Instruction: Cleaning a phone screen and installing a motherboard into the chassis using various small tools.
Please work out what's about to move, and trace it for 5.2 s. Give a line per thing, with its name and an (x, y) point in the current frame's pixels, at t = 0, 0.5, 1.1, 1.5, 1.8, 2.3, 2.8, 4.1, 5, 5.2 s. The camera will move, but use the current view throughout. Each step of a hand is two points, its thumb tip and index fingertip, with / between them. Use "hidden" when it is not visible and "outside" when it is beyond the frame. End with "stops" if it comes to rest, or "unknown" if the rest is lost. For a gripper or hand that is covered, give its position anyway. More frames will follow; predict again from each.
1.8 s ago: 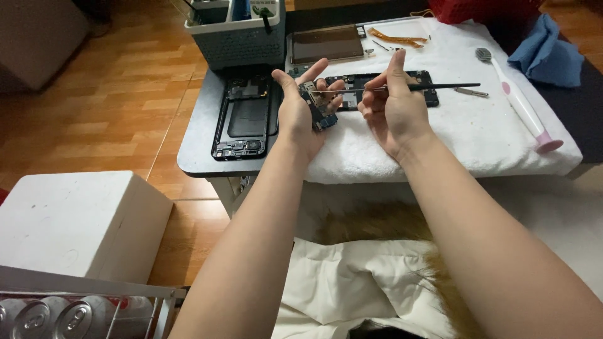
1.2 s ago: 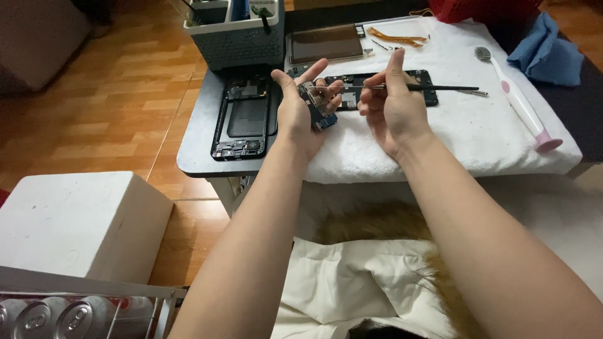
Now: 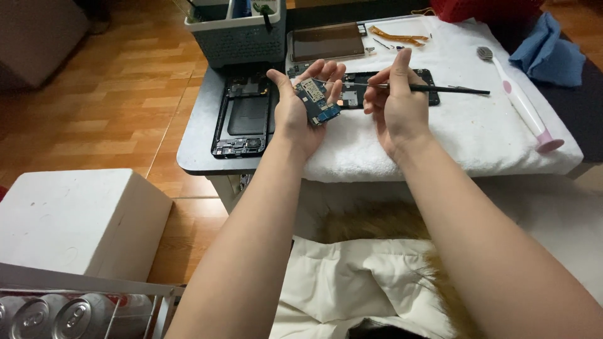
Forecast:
phone motherboard with metal shields: (316, 102) (313, 102) (308, 102) (305, 104) (305, 104) (305, 104) (305, 105) (317, 97) (325, 90) (326, 90)
left hand: (268, 70)/(321, 62) (262, 75)/(312, 63) (252, 85)/(311, 63) (245, 89)/(311, 67) (245, 89)/(312, 67) (245, 89)/(311, 68) (246, 89)/(312, 67) (308, 75)/(312, 77) (283, 75)/(313, 66) (281, 74)/(315, 64)
right hand: (405, 49)/(374, 83) (424, 48)/(386, 91) (429, 50)/(392, 94) (397, 49)/(373, 96) (401, 48)/(375, 95) (402, 48)/(377, 97) (403, 48)/(379, 96) (387, 71)/(400, 79) (398, 64)/(397, 86) (399, 53)/(384, 73)

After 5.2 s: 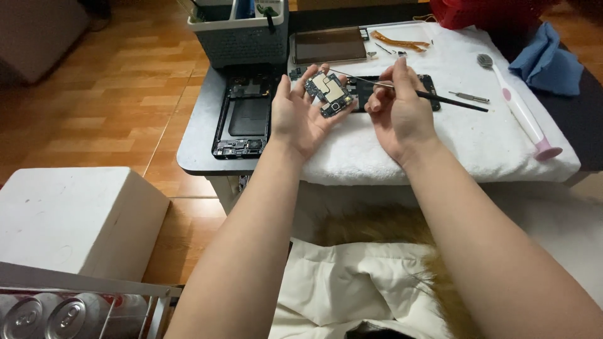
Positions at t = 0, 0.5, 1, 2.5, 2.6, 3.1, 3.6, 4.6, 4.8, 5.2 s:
thin black-handled brush: (408, 90) (407, 92) (404, 93) (421, 92) (421, 91) (417, 91) (413, 91) stops
left hand: (283, 76)/(318, 67) (275, 80)/(317, 65) (268, 85)/(317, 65) (256, 88)/(311, 67) stops
right hand: (401, 59)/(387, 77) (393, 56)/(371, 88) (388, 57)/(369, 89) (433, 55)/(398, 99) (434, 55)/(397, 97) (428, 53)/(393, 98) (431, 53)/(389, 95) (400, 54)/(367, 91) (404, 55)/(371, 93) (405, 55)/(372, 89)

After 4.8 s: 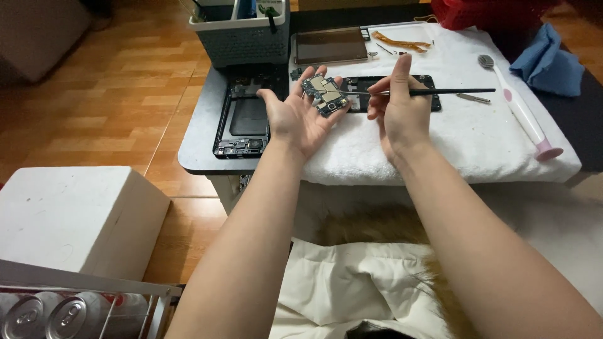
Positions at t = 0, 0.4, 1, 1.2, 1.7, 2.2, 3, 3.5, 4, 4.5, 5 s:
thin black-handled brush: (412, 92) (411, 91) (413, 92) (422, 92) (458, 103) (458, 104) (459, 103) (458, 103) (455, 102) (456, 104) (460, 103)
left hand: (255, 89)/(311, 67) (255, 88)/(311, 66) (256, 88)/(312, 67) (256, 87)/(312, 67) (283, 78)/(314, 68) (287, 80)/(314, 68) (283, 80)/(315, 69) (282, 80)/(314, 68) (283, 80)/(315, 69) (281, 80)/(314, 68) (295, 76)/(317, 67)
right hand: (405, 56)/(372, 93) (406, 56)/(374, 89) (411, 55)/(377, 89) (419, 56)/(385, 93) (465, 62)/(422, 96) (457, 63)/(415, 100) (453, 62)/(415, 100) (453, 63)/(415, 101) (453, 62)/(416, 101) (454, 62)/(418, 99) (453, 62)/(418, 91)

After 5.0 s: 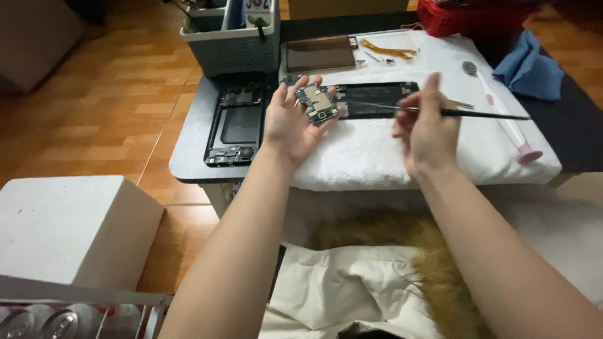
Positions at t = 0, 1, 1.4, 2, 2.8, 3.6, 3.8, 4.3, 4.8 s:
phone motherboard with metal shields: (317, 103) (312, 85) (323, 88) (330, 101) stops
thin black-handled brush: (441, 111) (552, 125) stops
left hand: (284, 86)/(306, 77) (317, 81)/(320, 71) (325, 81)/(315, 76) (318, 90)/(313, 83) (320, 114)/(313, 90) (324, 109)/(322, 92) (335, 121)/(327, 96) (329, 127)/(325, 96) (327, 123)/(325, 92)
right hand: (433, 72)/(402, 99) (591, 79)/(574, 74) (365, 109)/(362, 48) (338, 118)/(333, 79) (335, 122)/(333, 90) (339, 117)/(338, 107) (337, 118)/(336, 112) (340, 118)/(340, 110) (339, 120)/(341, 110)

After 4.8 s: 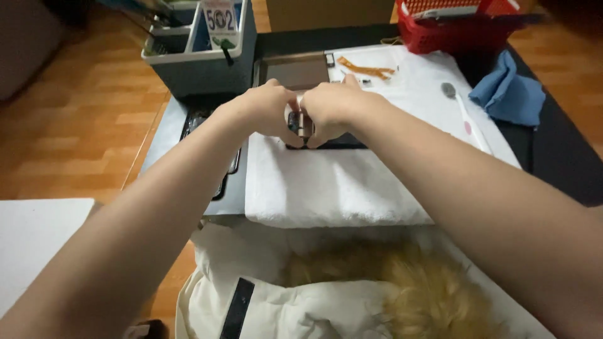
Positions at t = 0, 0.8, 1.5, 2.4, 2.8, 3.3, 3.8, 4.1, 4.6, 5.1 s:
thin black-handled brush: (531, 149) (531, 149) (531, 149) (531, 149) (531, 149) (535, 152) (539, 155) (562, 161) (473, 128) (347, 140)
small blue-green circuit board: (262, 101) (262, 101) (262, 101) (262, 101) (262, 101) (264, 102) (269, 100) (268, 76) (258, 125) (262, 126)
left hand: (297, 149)/(296, 114) (287, 145)/(289, 114) (273, 141)/(287, 131) (280, 129)/(289, 124) (288, 153)/(291, 156) (259, 111)/(262, 93) (265, 105)/(264, 99) (261, 80)/(267, 76) (234, 103)/(258, 116) (232, 108)/(262, 87)
right hand: (310, 146)/(312, 134) (308, 143)/(304, 123) (306, 143)/(302, 123) (304, 151)/(305, 116) (310, 153)/(305, 108) (427, 98)/(425, 75) (537, 148)/(537, 161) (559, 151)/(552, 164) (448, 118)/(450, 101) (357, 120)/(326, 133)

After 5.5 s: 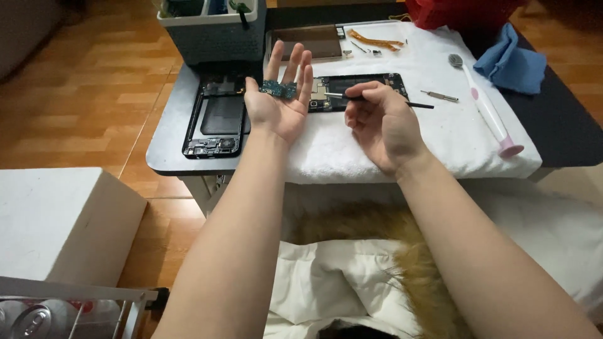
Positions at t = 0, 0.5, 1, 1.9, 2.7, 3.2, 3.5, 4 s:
thin black-handled brush: (369, 99) (357, 105) (368, 102) (373, 107) (371, 109) (367, 110) (361, 112) (375, 98)
left hand: (243, 77)/(281, 45) (244, 82)/(280, 47) (240, 86)/(268, 52) (237, 82)/(264, 57) (236, 83)/(264, 58) (240, 84)/(269, 57) (239, 84)/(273, 57) (257, 75)/(268, 74)
right hand: (365, 93)/(354, 92) (355, 99)/(339, 101) (366, 96)/(354, 98) (373, 101)/(363, 106) (372, 102)/(360, 107) (360, 106)/(346, 111) (357, 106)/(341, 111) (375, 94)/(374, 88)

